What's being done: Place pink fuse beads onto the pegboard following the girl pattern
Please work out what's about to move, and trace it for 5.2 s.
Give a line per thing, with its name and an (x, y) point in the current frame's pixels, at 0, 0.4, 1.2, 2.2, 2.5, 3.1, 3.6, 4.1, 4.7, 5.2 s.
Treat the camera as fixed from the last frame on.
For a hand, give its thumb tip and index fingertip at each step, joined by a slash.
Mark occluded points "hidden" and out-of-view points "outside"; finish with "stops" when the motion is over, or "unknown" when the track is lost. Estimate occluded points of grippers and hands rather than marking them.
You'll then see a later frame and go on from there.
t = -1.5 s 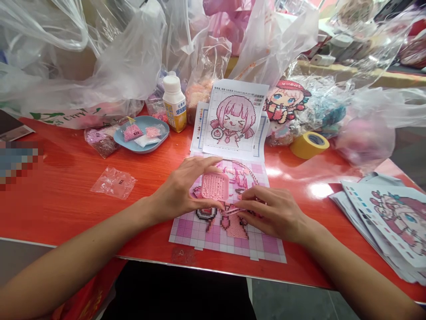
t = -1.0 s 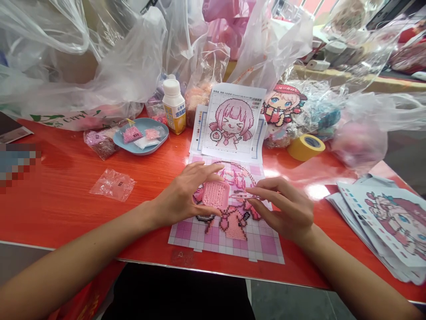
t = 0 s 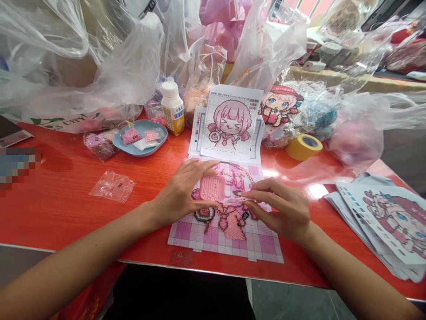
small pink bead tray: (212, 188) (208, 181) (210, 184) (216, 197) (216, 199) (206, 178) (205, 176) (206, 178) (208, 181) (215, 195)
pink bead tweezers: (241, 201) (233, 210) (232, 210) (246, 194) (245, 194) (241, 204) (232, 211) (232, 211) (236, 207) (245, 193)
left hand: (220, 206)/(224, 162) (217, 197)/(216, 156) (218, 200)/(221, 159) (223, 215)/(230, 174) (223, 217)/(231, 175) (215, 192)/(212, 154) (214, 190)/(211, 152) (215, 191)/(213, 152) (216, 196)/(215, 154) (222, 213)/(229, 169)
right hand: (246, 199)/(244, 196) (238, 212)/(236, 209) (237, 213)/(233, 208) (247, 193)/(243, 190) (246, 193)/(241, 190) (244, 204)/(240, 200) (237, 214)/(233, 209) (237, 213)/(233, 208) (242, 207)/(237, 202) (248, 194)/(240, 188)

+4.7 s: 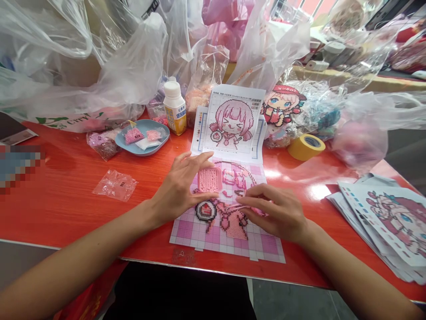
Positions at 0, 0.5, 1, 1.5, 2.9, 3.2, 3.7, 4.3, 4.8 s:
small pink bead tray: (210, 180) (217, 194) (218, 196) (207, 174) (209, 177) (210, 178) (210, 179) (218, 196) (220, 198)
pink bead tweezers: (238, 206) (247, 193) (247, 195) (238, 207) (233, 212) (233, 212) (234, 211) (248, 194) (247, 195)
left hand: (218, 195)/(218, 153) (224, 212)/(231, 168) (225, 214)/(232, 171) (216, 190)/(213, 149) (216, 191)/(216, 154) (216, 192)/(217, 154) (216, 193)/(218, 154) (226, 213)/(233, 174) (227, 216)/(235, 171)
right hand: (244, 206)/(239, 201) (250, 194)/(242, 187) (249, 194)/(243, 189) (243, 208)/(239, 204) (239, 214)/(235, 209) (238, 214)/(234, 209) (240, 213)/(235, 208) (249, 195)/(244, 191) (249, 196)/(246, 193)

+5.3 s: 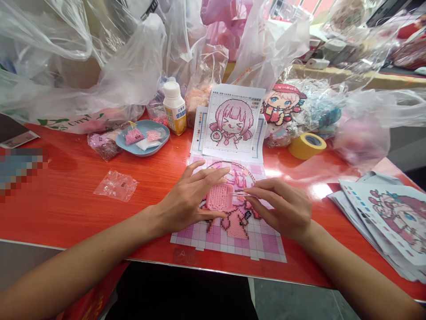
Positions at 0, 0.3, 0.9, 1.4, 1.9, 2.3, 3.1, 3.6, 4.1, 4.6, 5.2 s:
small pink bead tray: (220, 197) (213, 184) (210, 180) (211, 181) (212, 182) (218, 193) (219, 196) (209, 177) (209, 178) stops
pink bead tweezers: (248, 195) (244, 203) (234, 212) (234, 212) (235, 212) (250, 193) (248, 194) (236, 208) stops
left hand: (228, 216)/(234, 171) (222, 199)/(223, 159) (219, 194)/(215, 154) (219, 195)/(218, 155) (219, 197)/(219, 156) (225, 210)/(229, 167) (226, 213)/(233, 172) (218, 190)/(216, 152) (219, 192)/(216, 153) (219, 194)/(218, 155) (218, 195)/(218, 156)
right hand: (250, 194)/(247, 192) (249, 202)/(246, 200) (240, 214)/(237, 211) (240, 215)/(236, 210) (241, 214)/(236, 210) (253, 195)/(246, 190) (250, 196)/(244, 192) (242, 208)/(238, 204) stops

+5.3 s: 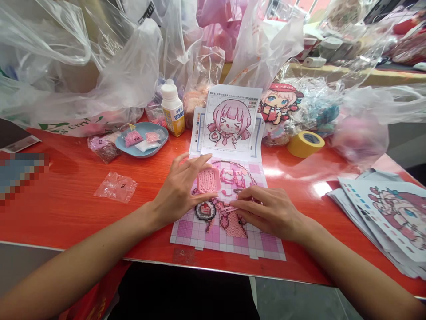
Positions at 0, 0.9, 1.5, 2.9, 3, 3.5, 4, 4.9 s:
small pink bead tray: (208, 180) (215, 192) (207, 180) stops
pink bead tweezers: (233, 208) (247, 194) (240, 201) (233, 210) stops
left hand: (217, 194)/(215, 157) (224, 208)/(227, 168) (218, 193)/(216, 154) stops
right hand: (239, 208)/(234, 204) (247, 194)/(238, 189) (245, 202)/(240, 197) (238, 210)/(233, 206) stops

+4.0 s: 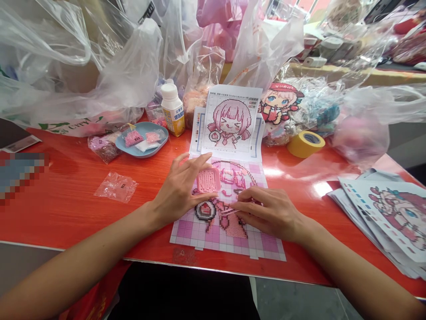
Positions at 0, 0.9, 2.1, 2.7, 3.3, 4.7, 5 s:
small pink bead tray: (208, 181) (208, 181) (208, 181) (215, 192) (206, 177) (211, 178) (212, 177)
pink bead tweezers: (234, 210) (233, 210) (237, 203) (247, 194) (239, 204) (232, 211) (233, 211)
left hand: (217, 195)/(215, 155) (216, 193)/(216, 154) (216, 194)/(215, 155) (224, 209)/(227, 165) (217, 192)/(212, 152) (222, 197)/(216, 151) (223, 196)/(218, 151)
right hand: (239, 210)/(234, 206) (240, 210)/(233, 205) (243, 206)/(236, 200) (247, 195)/(239, 191) (243, 204)/(240, 201) (238, 212)/(234, 208) (240, 212)/(233, 206)

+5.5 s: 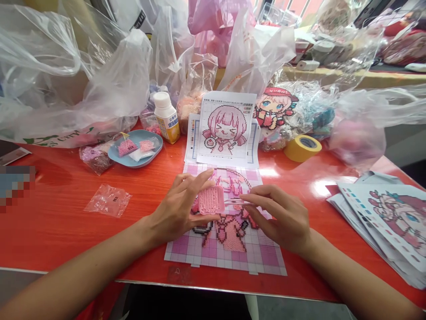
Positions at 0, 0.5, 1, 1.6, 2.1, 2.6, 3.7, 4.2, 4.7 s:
small pink bead tray: (211, 200) (213, 203) (212, 203) (204, 189) (205, 191) (205, 193) (211, 206) (203, 190) (203, 191)
pink bead tweezers: (242, 202) (242, 205) (240, 206) (230, 225) (229, 224) (229, 224) (239, 209) (231, 224) (230, 226)
left hand: (221, 219)/(214, 170) (221, 222)/(216, 173) (219, 219)/(216, 176) (213, 202)/(208, 170) (214, 202)/(209, 171) (214, 206)/(210, 171) (219, 221)/(221, 181) (212, 200)/(208, 165) (213, 202)/(208, 167)
right hand: (249, 204)/(242, 198) (246, 207)/(238, 202) (248, 206)/(241, 203) (237, 224)/(232, 221) (237, 224)/(231, 220) (237, 225)/(231, 220) (243, 209)/(237, 205) (239, 222)/(234, 218) (237, 226)/(232, 222)

